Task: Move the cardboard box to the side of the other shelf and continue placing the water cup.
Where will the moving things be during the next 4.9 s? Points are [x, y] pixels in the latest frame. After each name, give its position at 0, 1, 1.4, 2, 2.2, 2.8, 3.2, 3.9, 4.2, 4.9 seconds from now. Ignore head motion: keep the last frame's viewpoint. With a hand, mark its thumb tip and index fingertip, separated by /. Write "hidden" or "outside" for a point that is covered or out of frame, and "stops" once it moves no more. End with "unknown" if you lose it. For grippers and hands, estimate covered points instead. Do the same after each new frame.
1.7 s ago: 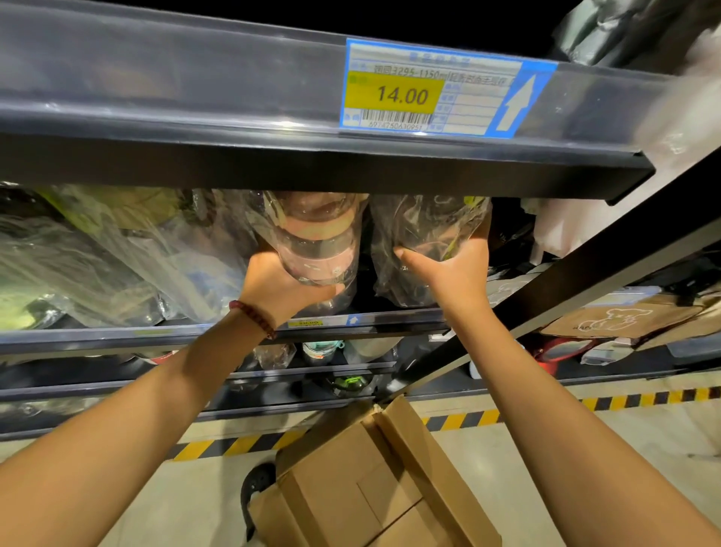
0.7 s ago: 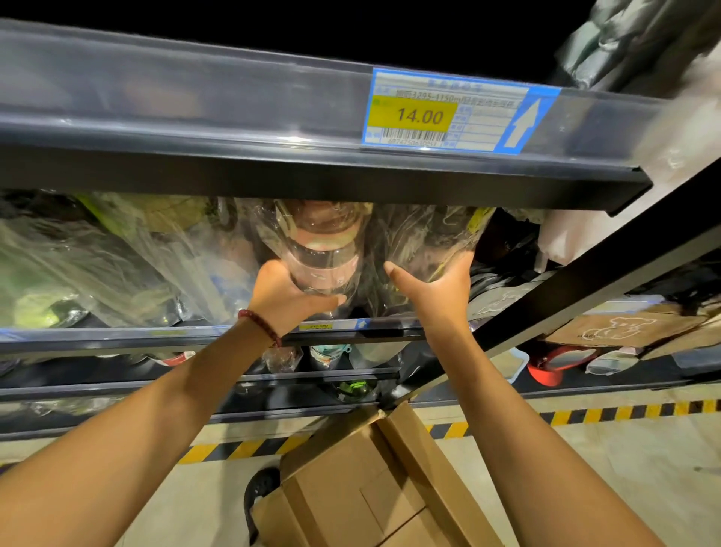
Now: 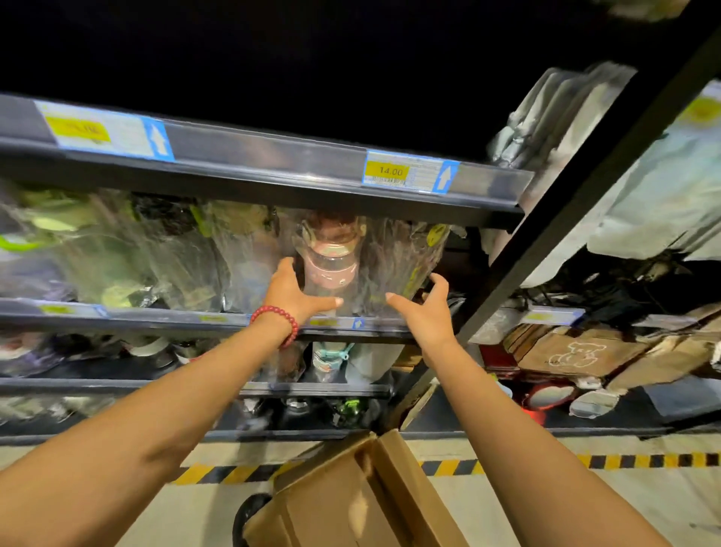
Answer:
right hand: [385, 288]/[428, 270] outside unknown

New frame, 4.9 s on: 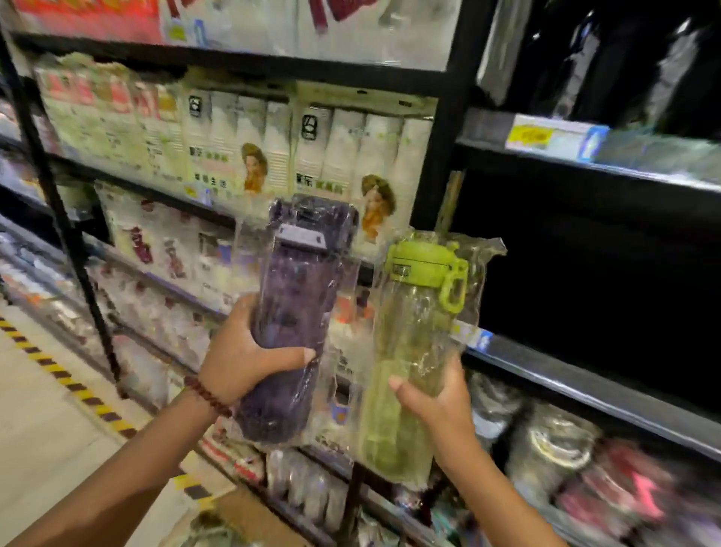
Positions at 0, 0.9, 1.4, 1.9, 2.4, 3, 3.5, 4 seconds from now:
purple bottle in plastic wrap: [293, 321] [606, 351] [543, 280] [547, 285] [598, 306] [557, 279] [532, 276] [497, 270]
lime green bottle in plastic wrap: [410, 355] outside [633, 322] [675, 329] outside outside [631, 319] [584, 305]
left hand: [320, 353]/[285, 302] [667, 365]/[551, 300] [600, 283]/[523, 249] [587, 284]/[536, 274] [630, 301]/[584, 289] [606, 306]/[571, 283] [527, 313]/[510, 268] [518, 304]/[479, 269]
right hand: [384, 394]/[426, 324] outside [661, 292]/[683, 292] [665, 303]/[715, 318] [716, 327]/outside [707, 332]/outside [602, 301]/[649, 302] [563, 318]/[601, 308]

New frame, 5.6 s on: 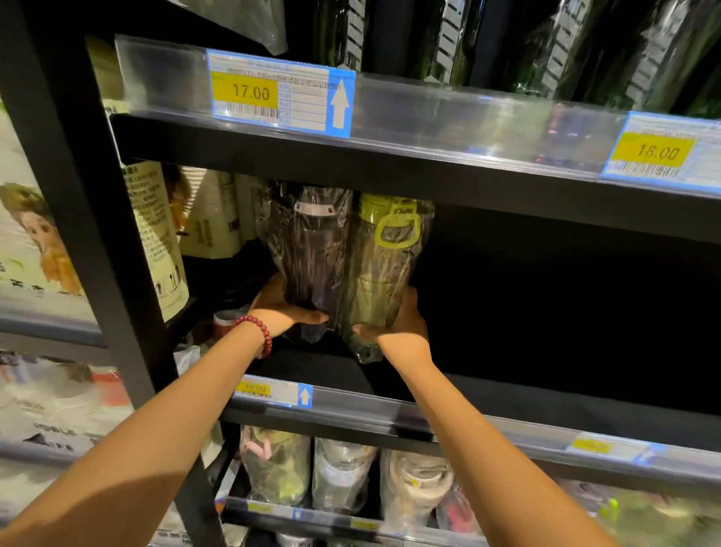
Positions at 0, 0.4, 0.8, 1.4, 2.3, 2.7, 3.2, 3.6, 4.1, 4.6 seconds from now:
left hand: [324, 322]/[301, 279] [325, 315]/[295, 274] [328, 323]/[272, 282] outside outside outside outside outside outside outside
right hand: [355, 323]/[393, 286] [351, 324]/[390, 283] [374, 337]/[405, 301] outside outside outside outside outside outside outside

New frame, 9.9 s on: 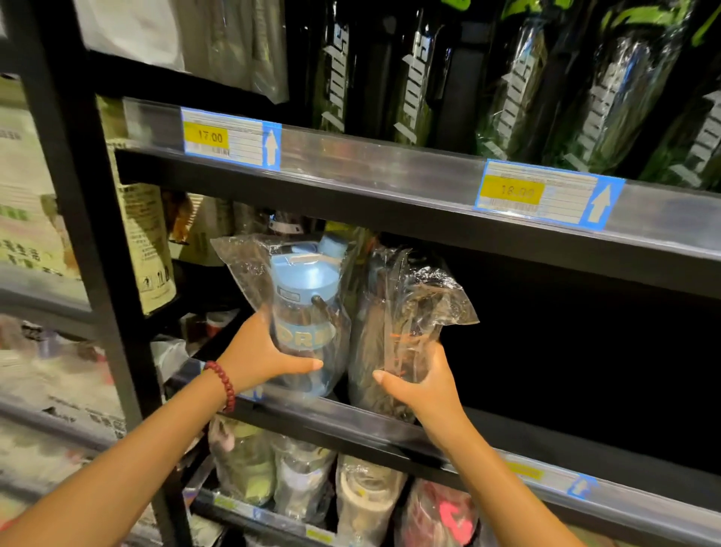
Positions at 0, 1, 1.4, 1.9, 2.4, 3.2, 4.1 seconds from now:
light blue bottle in plastic wrap: [305, 321] [253, 301] stops
gray bottle with orange markings in plastic wrap: [397, 333] [326, 312] [326, 311] [326, 311] [328, 317] stops
left hand: [326, 366]/[308, 309] [270, 351]/[254, 296] [265, 352]/[256, 302] [267, 355]/[252, 309] [196, 459]/[176, 412] outside outside
right hand: [371, 369]/[402, 335] [295, 352]/[339, 325] [301, 369]/[340, 341] [305, 370]/[332, 336] [260, 465]/[275, 416] outside outside

